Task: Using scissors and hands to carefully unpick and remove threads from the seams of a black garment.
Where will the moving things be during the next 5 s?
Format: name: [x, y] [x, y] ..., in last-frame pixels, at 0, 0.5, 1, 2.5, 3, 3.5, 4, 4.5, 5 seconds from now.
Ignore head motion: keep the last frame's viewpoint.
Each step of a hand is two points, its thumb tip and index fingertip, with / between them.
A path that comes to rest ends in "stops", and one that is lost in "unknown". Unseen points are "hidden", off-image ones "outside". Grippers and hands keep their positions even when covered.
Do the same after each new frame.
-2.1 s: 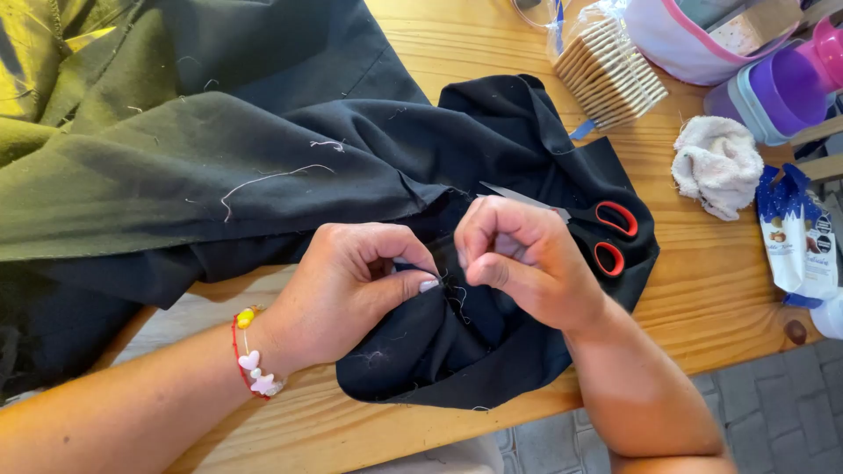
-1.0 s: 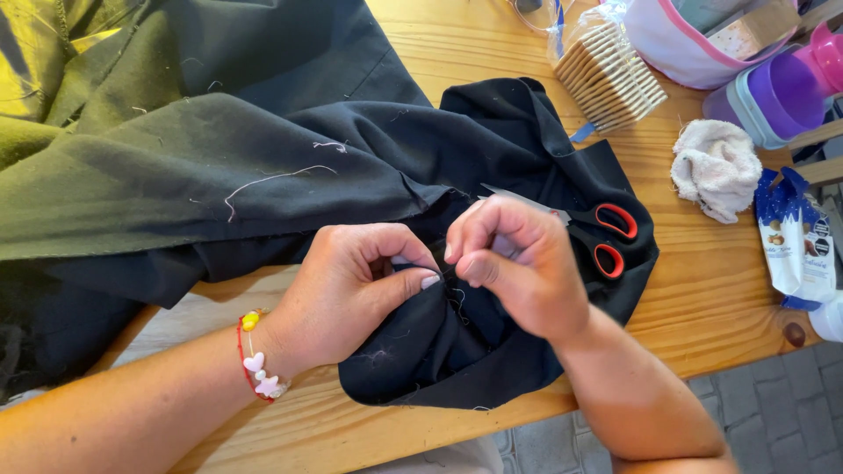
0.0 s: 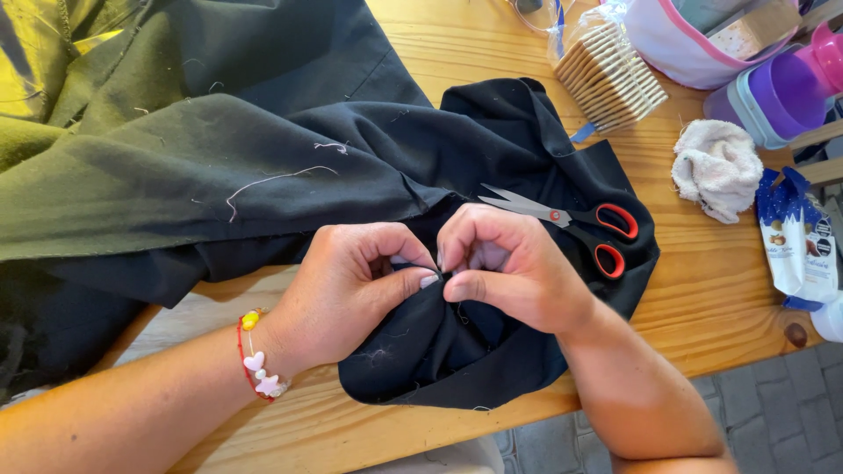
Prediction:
black garment: [382, 192] [382, 192] [380, 174] [377, 193] stops
left hand: [432, 275]/[431, 282] [431, 275]/[430, 282] [430, 266]/[412, 243] [405, 284]/[431, 280] [438, 295]/[445, 291] [412, 296]/[421, 298] [410, 300]/[418, 305] [417, 304]/[422, 306] [423, 305]/[430, 300]
right hand: [443, 290]/[452, 270] [442, 281]/[460, 277] [462, 259]/[446, 210] [466, 279]/[464, 288] [471, 283]/[482, 293] [468, 279]/[479, 292] [467, 277]/[475, 288] [465, 273]/[468, 287] [460, 278]/[466, 289]

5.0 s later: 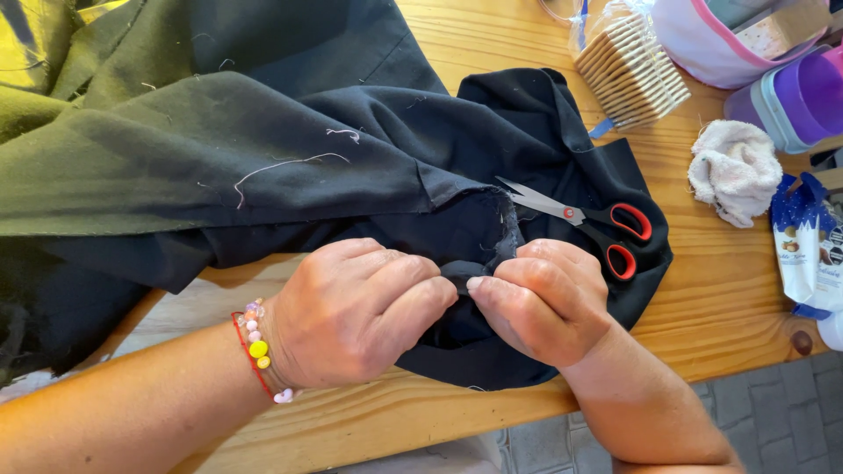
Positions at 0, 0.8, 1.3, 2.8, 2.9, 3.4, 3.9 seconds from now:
left hand: [437, 300]/[443, 294] [440, 326]/[441, 336] [435, 282]/[468, 287] [459, 329]/[449, 357] [453, 289]/[439, 308] [435, 254]/[431, 274] [452, 268]/[441, 282]
right hand: [474, 272]/[480, 284] [488, 261]/[488, 271] [474, 265]/[488, 279] [503, 248]/[537, 241] [501, 263]/[524, 257] [482, 251]/[495, 261] [479, 247]/[494, 267]

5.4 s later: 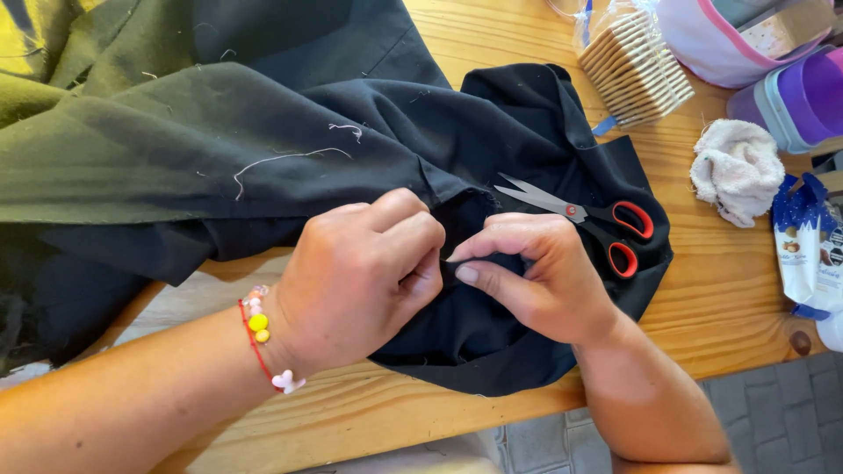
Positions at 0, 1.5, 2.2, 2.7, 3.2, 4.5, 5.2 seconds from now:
black garment: [391, 174] [393, 154] [392, 176] stops
left hand: [423, 245]/[420, 259] [459, 264]/[453, 215] [446, 264]/[424, 280] [443, 282]/[430, 296] [441, 280]/[457, 276] [401, 265]/[420, 277] [441, 270]/[443, 276]
right hand: [455, 268]/[451, 266] [491, 257]/[500, 249] [466, 256]/[482, 258] [501, 274]/[490, 284] [490, 276]/[487, 288] [466, 266]/[504, 293] [478, 267]/[484, 281]

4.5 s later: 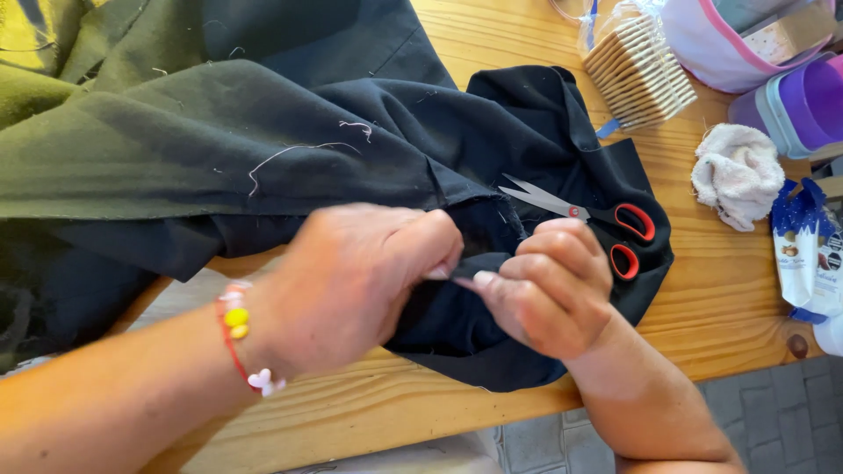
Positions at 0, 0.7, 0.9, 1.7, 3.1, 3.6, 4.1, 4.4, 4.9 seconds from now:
black garment: [400, 176] [400, 177] [400, 176] [401, 179] [404, 156] [400, 177] stops
left hand: [407, 265]/[427, 276] [446, 270]/[448, 276] [426, 249]/[427, 273] [448, 264]/[443, 275] [421, 215]/[405, 251] [452, 269]/[461, 268] [452, 254]/[447, 266] [447, 251]/[439, 268] [433, 225]/[394, 268]
right hand: [471, 266]/[509, 293] [483, 267]/[489, 281] [479, 260]/[495, 282] [472, 261]/[484, 278] [480, 254]/[516, 264] [479, 248]/[470, 245] [453, 281]/[479, 282] [461, 288]/[486, 289] [498, 246]/[517, 250]

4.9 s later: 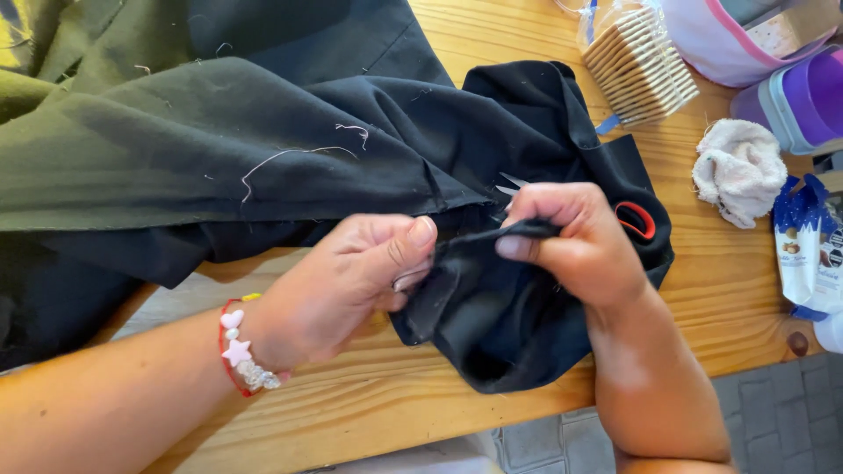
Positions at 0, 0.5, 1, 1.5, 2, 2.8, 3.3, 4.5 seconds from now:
black garment: [396, 178] [395, 181] [396, 178] [390, 173] [386, 168] [388, 170] [392, 125] [389, 176]
left hand: [429, 225]/[390, 269] [450, 282]/[442, 261] [428, 233]/[419, 269] [448, 286]/[400, 292] [428, 261]/[434, 280] [449, 274]/[434, 299] [367, 236]/[414, 220] [415, 266]/[428, 276]
right hand: [496, 245]/[516, 250] [466, 284]/[475, 248] [495, 234]/[499, 244] [456, 288]/[453, 228] [495, 235]/[505, 243] [486, 283]/[480, 282] [476, 244]/[488, 244] [448, 270]/[441, 209]

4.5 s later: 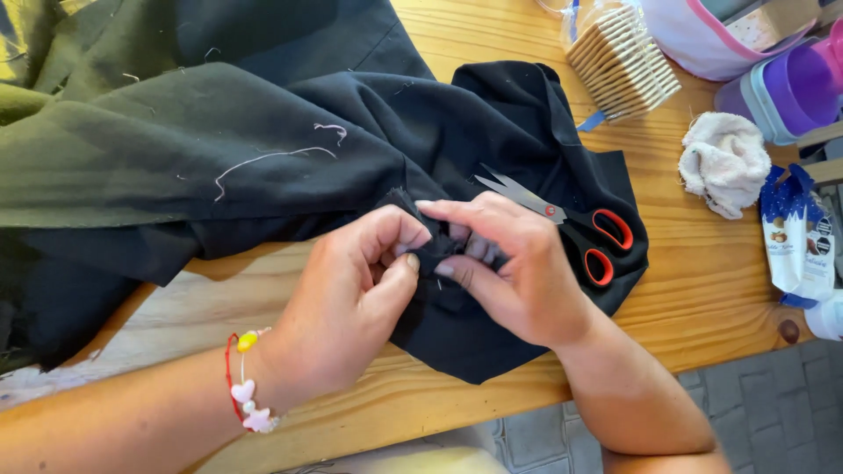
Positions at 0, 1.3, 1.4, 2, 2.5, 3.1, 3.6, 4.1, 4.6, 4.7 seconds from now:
scissors with red and black handles: [557, 215] [557, 215] [557, 215] [557, 215] [663, 190] [599, 198] [585, 188] [586, 187] stops
left hand: [402, 261]/[415, 271] [433, 264]/[411, 272] [431, 264]/[411, 275] [426, 264]/[403, 271] [432, 258]/[417, 265] [433, 267]/[425, 265] stops
right hand: [435, 264]/[426, 205] [445, 237]/[444, 237] [445, 240]/[441, 236] [497, 198]/[501, 165] [566, 157]/[555, 168] [474, 251]/[483, 249] [470, 250]/[506, 256] [501, 244]/[481, 262] [470, 260]/[500, 257] [471, 263]/[498, 256]

